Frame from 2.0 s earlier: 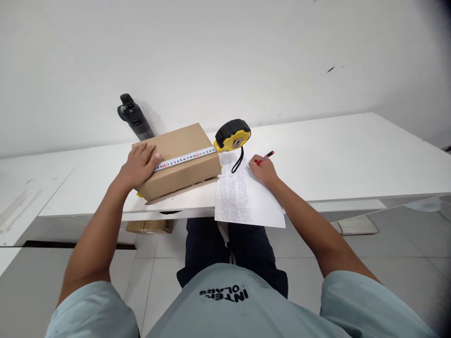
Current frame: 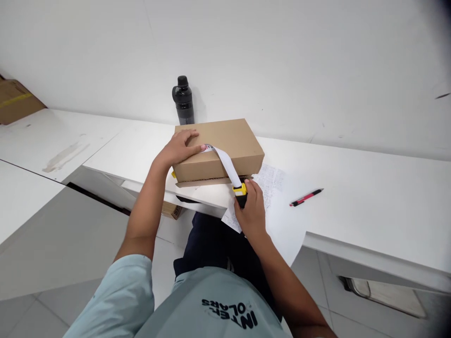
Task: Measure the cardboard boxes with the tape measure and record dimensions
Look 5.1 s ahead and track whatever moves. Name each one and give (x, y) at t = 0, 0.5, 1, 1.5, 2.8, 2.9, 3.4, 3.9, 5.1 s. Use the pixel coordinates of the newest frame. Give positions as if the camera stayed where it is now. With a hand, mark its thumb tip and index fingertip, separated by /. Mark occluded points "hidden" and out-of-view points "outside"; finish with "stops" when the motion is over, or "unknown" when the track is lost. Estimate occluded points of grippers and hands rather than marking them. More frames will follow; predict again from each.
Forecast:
yellow and black tape measure: (241, 193) (241, 195) (265, 220) (247, 253) (130, 181) (126, 172) (154, 148) (161, 145) (147, 148)
left hand: (205, 146)/(198, 134) (204, 146)/(206, 149) (197, 167)/(199, 168) (216, 249)/(221, 232) (134, 191)/(122, 172) (128, 179)/(116, 161) (159, 152)/(153, 135) (165, 153)/(166, 138) (152, 157)/(148, 134)
right hand: (237, 196)/(246, 176) (239, 198)/(246, 181) (253, 216)/(270, 204) (239, 253)/(252, 233) (245, 252)/(272, 231) (246, 251)/(278, 233) (272, 192)/(326, 172) (240, 129)/(257, 110) (244, 139)/(248, 131)

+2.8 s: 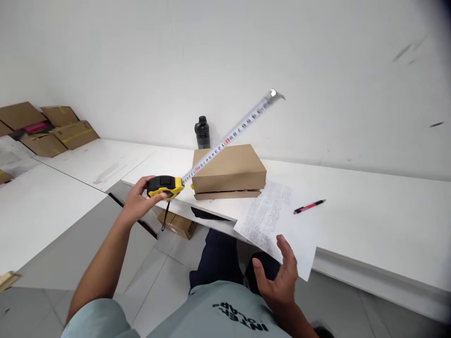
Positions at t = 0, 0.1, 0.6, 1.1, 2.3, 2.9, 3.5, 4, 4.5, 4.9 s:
yellow and black tape measure: (164, 187) (162, 181) (182, 165) (187, 163) (176, 165) (174, 167) (191, 216) (191, 211) (201, 214) (208, 224)
left hand: (166, 194)/(158, 181) (163, 185)/(155, 173) (185, 167)/(181, 156) (190, 168)/(191, 158) (180, 171)/(178, 155) (178, 170)/(173, 158) (197, 216)/(181, 209) (195, 210)/(190, 202) (209, 212)/(198, 201) (219, 224)/(208, 207)
right hand: (255, 259)/(280, 238) (257, 259)/(285, 241) (275, 201)/(310, 181) (248, 152)/(262, 138) (253, 160)/(257, 154) (251, 160)/(257, 153) (216, 124)/(220, 115) (196, 138)/(205, 131) (197, 152)/(213, 145) (196, 154)/(211, 148)

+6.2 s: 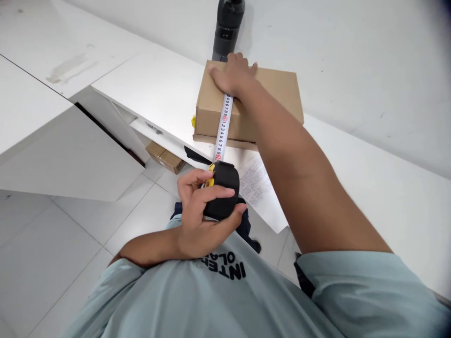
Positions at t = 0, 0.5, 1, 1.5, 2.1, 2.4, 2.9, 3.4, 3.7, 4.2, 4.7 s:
brown cardboard box with yellow tape: (247, 105) (247, 105) (247, 105) (247, 105) (247, 105) (247, 105) (247, 105) (247, 105) (242, 98) (246, 72) (229, 61)
yellow and black tape measure: (221, 190) (222, 191) (231, 133) (234, 121) (231, 128) (227, 128) (306, 213) (312, 246) (295, 251) (290, 235) (330, 160)
left hand: (237, 201)/(227, 193) (240, 200)/(233, 190) (241, 133)/(242, 122) (243, 121)/(246, 110) (237, 129)/(242, 122) (235, 135)/(239, 137) unknown
right hand: (211, 66)/(229, 58) (211, 58)/(228, 54) (213, 37)/(219, 55) (213, 56)/(222, 48) (219, 71)/(222, 45) (214, 44)/(240, 4) (365, 177)/(323, 149) (350, 253)/(306, 225) (321, 227)/(294, 222) (304, 217)/(278, 217) (299, 112)/(283, 147)

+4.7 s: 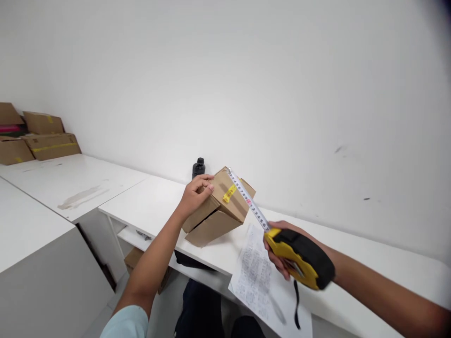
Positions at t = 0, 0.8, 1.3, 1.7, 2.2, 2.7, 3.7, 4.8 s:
brown cardboard box with yellow tape: (218, 207) (212, 208) (216, 206) (219, 205) (220, 204) (214, 207) (193, 221) (224, 193)
yellow and black tape measure: (300, 257) (259, 218) (260, 224) (264, 219) (263, 215) (258, 208) (251, 237) (257, 236)
red and black pen: (299, 260) (299, 260) (299, 260) (299, 260) (299, 260) (299, 260) (299, 260) (295, 241)
left hand: (213, 186)/(211, 188) (196, 191)/(200, 176) (198, 188)/(205, 178) (197, 185)/(203, 176) (199, 185)/(204, 177) (193, 182)/(197, 174) (164, 250)/(163, 244) (265, 247)/(263, 231)
right hand: (264, 224)/(267, 250) (234, 207)/(239, 225) (241, 204)/(243, 221) (243, 211)/(238, 220) (242, 209)/(234, 216) (242, 199)/(237, 209) (245, 222)/(253, 235) (282, 235)/(283, 239)

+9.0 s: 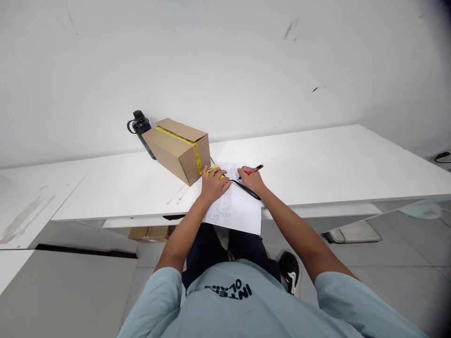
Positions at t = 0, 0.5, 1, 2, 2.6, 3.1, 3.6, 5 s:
brown cardboard box with yellow tape: (178, 150) (178, 150) (178, 150) (178, 150) (178, 150) (178, 150) (179, 163) (184, 156)
yellow and black tape measure: (217, 175) (219, 175) (217, 173) (184, 185) (199, 191) (184, 142) (175, 143) (200, 156)
red and black pen: (252, 171) (252, 171) (252, 172) (276, 165) stops
left hand: (230, 181)/(229, 183) (229, 181)/(228, 182) (229, 182)/(229, 180) (149, 181)/(165, 181) (185, 199)/(190, 197) (188, 187)/(190, 180) (146, 147)/(154, 150) (160, 148)/(155, 138)
right hand: (237, 168)/(245, 177) (238, 170)/(244, 177) (241, 166)/(241, 174) (250, 205)/(260, 186) (191, 220)/(195, 186) (175, 144)/(183, 140) (166, 144)/(178, 135) (194, 166)/(201, 141)

